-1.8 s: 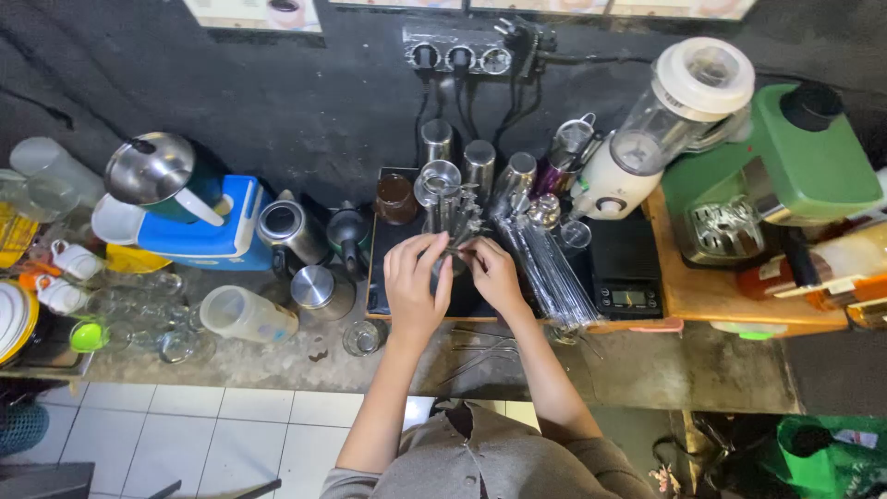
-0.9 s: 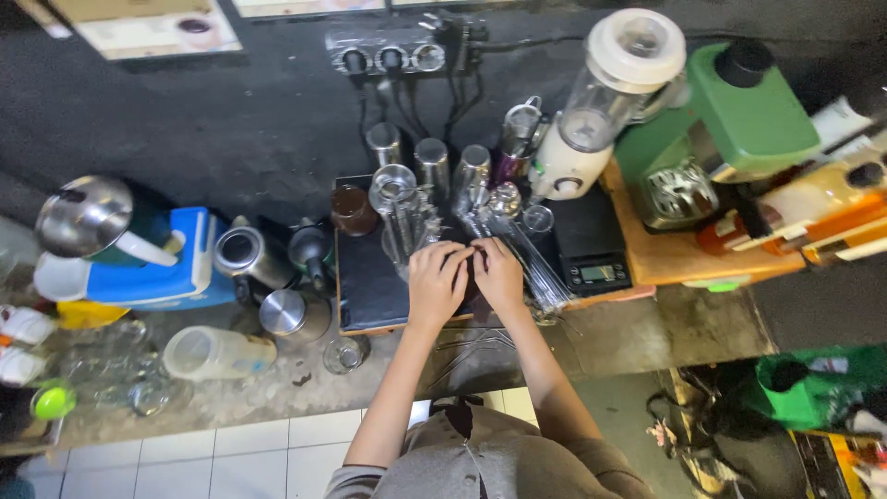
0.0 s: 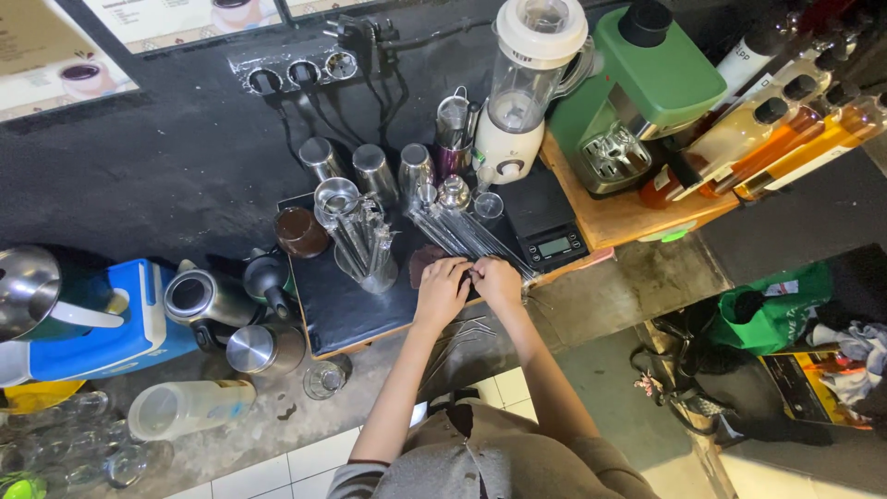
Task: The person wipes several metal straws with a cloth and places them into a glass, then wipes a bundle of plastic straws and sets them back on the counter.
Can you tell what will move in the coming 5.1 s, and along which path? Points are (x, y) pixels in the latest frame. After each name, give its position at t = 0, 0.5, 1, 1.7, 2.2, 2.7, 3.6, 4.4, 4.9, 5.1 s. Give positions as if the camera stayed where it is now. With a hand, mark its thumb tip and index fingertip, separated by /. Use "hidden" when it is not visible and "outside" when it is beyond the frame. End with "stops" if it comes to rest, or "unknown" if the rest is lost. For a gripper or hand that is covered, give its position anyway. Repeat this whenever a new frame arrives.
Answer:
wrapped dark straw: hidden (457, 236) (429, 215) (360, 273) (352, 267) hidden hidden hidden hidden hidden
wrapped dark straw: hidden hidden hidden hidden hidden hidden hidden (443, 222) (402, 244) (366, 255)
left hand: (468, 282)/(469, 265) (461, 281)/(459, 263) (442, 239)/(414, 204) (332, 271)/(314, 264) (334, 278)/(325, 265) (388, 279)/(384, 269) (465, 292)/(467, 273) (464, 267)/(458, 239) (404, 261)/(363, 224) (368, 265)/(340, 237)
right hand: (473, 272)/(476, 269) (477, 249)/(482, 250) (462, 263)/(464, 263) (388, 274)/(388, 274) (371, 279)/(367, 273) (432, 263)/(431, 254) (480, 276)/(482, 268) (477, 250)/(479, 245) (420, 276)/(422, 274) (397, 285)/(399, 284)

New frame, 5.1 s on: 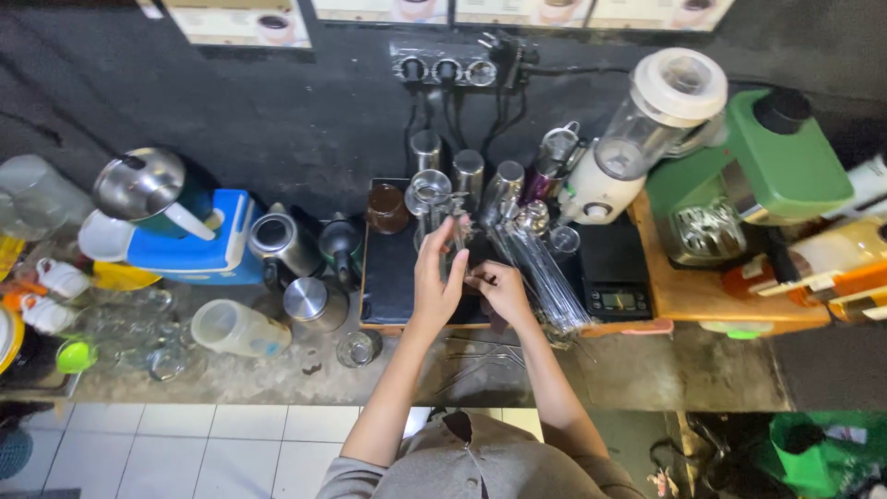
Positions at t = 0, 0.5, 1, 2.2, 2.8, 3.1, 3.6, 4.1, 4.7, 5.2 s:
wrapped dark straw: hidden hidden hidden (562, 263) (482, 261) (454, 255) (445, 246) hidden hidden hidden
left hand: (465, 251)/(450, 218) (441, 263)/(444, 249) (466, 260)/(472, 243) (552, 318)/(564, 293) (486, 274)/(469, 238) (446, 274)/(437, 257) (446, 266)/(441, 234) (537, 290)/(545, 272) (561, 317)/(574, 299) (543, 281)/(531, 239)
right hand: (471, 281)/(473, 280) (450, 264)/(452, 258) (483, 267)/(488, 251) (579, 297)/(583, 293) (490, 275)/(490, 266) (464, 260)/(459, 254) (450, 271)/(450, 247) (547, 280)/(549, 277) (587, 309)/(590, 302) (545, 286)/(546, 277)

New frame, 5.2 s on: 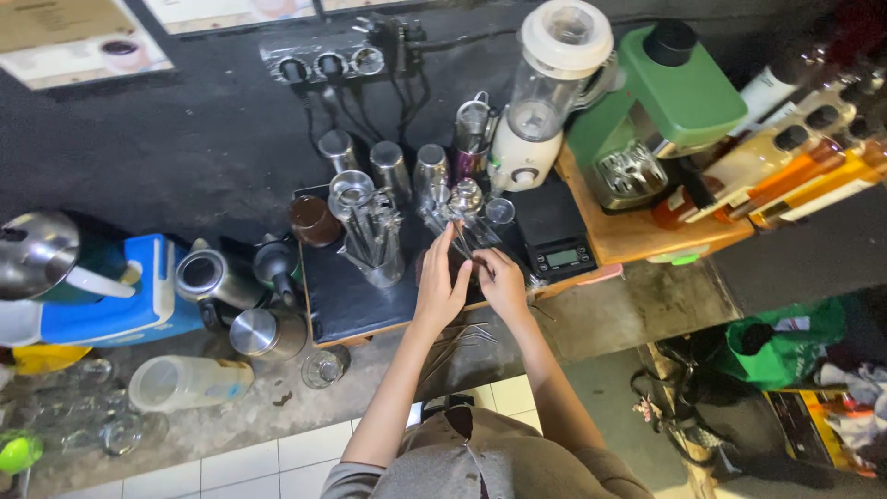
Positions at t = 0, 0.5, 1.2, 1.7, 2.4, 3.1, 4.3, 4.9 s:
wrapped dark straw: (466, 245) (387, 260) (380, 237) (363, 244) hidden hidden hidden hidden
wrapped dark straw: hidden hidden hidden hidden hidden hidden (391, 261) (364, 270)
left hand: (468, 262)/(446, 223) (375, 262)/(344, 231) (324, 266)/(318, 251) (365, 272)/(364, 261) (470, 268)/(471, 258) (500, 288)/(507, 264) (371, 265)/(353, 245) (353, 287)/(343, 287)
right hand: (477, 264)/(475, 254) (406, 275)/(403, 265) (432, 223)/(440, 210) (375, 243)/(375, 237) (480, 255)/(477, 245) (526, 272)/(528, 267) (415, 274)/(416, 266) (367, 267)/(361, 256)

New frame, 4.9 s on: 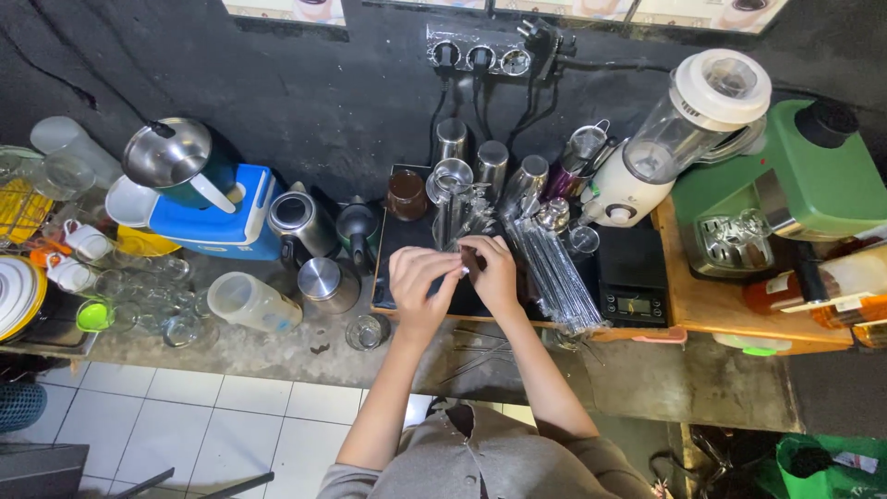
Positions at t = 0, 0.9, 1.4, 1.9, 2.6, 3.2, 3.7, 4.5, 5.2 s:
wrapped dark straw: hidden hidden hidden (588, 258) (548, 241) (546, 234) (542, 242) (480, 235) hidden
left hand: (461, 267)/(455, 263) (554, 285)/(559, 279) (580, 332)/(592, 310) (590, 311)/(593, 271) (552, 273)/(534, 226) (551, 252)/(537, 208) (526, 245)/(501, 199) (469, 260)/(461, 235) (521, 301)/(514, 271)
right hand: (463, 254)/(462, 241) (562, 284)/(566, 279) (602, 320)/(605, 315) (601, 302)/(607, 298) (566, 285)/(571, 279) (573, 279)/(579, 277) (567, 273)/(572, 268) (492, 227)/(492, 227) (537, 291)/(538, 286)

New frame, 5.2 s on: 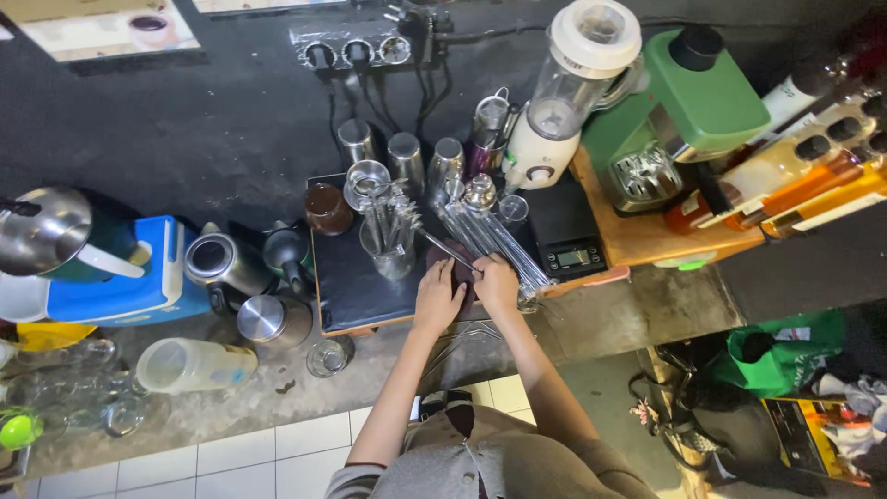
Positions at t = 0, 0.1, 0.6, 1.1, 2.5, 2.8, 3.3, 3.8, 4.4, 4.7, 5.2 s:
wrapped dark straw: (449, 249) (451, 243) (468, 232) (431, 243) hidden hidden hidden hidden hidden hidden hidden
wrapped dark straw: hidden hidden hidden hidden hidden hidden (520, 240) (522, 241) (514, 240) (477, 240) (404, 256)
left hand: (463, 286)/(448, 258) (467, 283)/(452, 255) (483, 264)/(458, 224) (429, 260)/(405, 231) (528, 284)/(534, 263) (531, 294)/(537, 270) (528, 294)/(534, 273) (528, 295)/(535, 274) (516, 254)/(511, 228) (459, 238)/(447, 216) (378, 259)/(370, 257)
right hand: (476, 272)/(476, 267) (480, 271)/(479, 267) (483, 261)/(480, 252) (468, 242)/(463, 232) (548, 264)/(551, 250) (546, 269)/(546, 261) (543, 264)/(545, 261) (548, 268)/(550, 266) (528, 259)/(531, 255) (494, 260)/(497, 256) (433, 261)/(432, 254)

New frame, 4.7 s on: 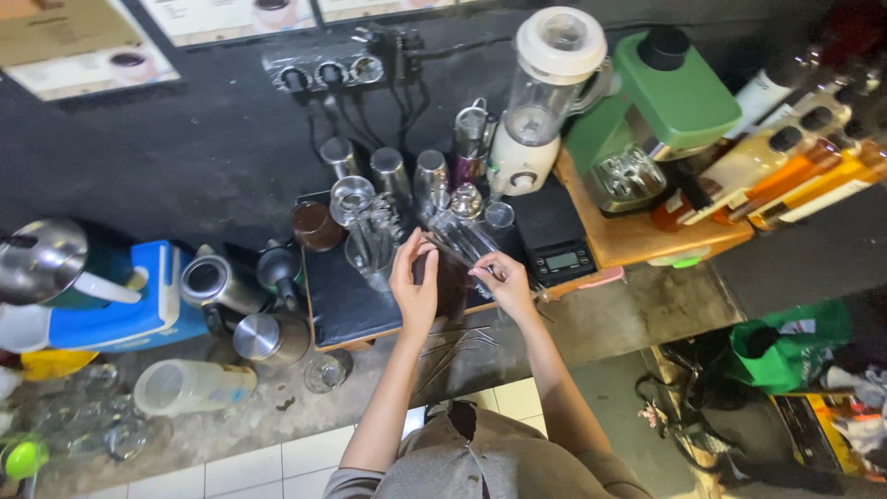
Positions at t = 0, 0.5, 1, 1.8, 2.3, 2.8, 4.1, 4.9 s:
wrapped dark straw: (453, 254) (380, 274) (338, 274) (355, 263) hidden hidden hidden hidden
wrapped dark straw: hidden hidden hidden hidden hidden hidden (476, 241) (410, 250)
left hand: (433, 253)/(419, 232) (351, 279)/(342, 278) (292, 294)/(288, 295) (362, 287)/(341, 273) (448, 280)/(443, 270) (524, 300)/(526, 280) (487, 264)/(462, 225) (385, 273)/(351, 245)
right hand: (474, 272)/(477, 268) (412, 277)/(410, 270) (386, 264)/(386, 252) (361, 259)/(367, 260) (452, 255)/(454, 243) (535, 282)/(538, 282) (499, 270)/(497, 261) (460, 252)/(463, 245)

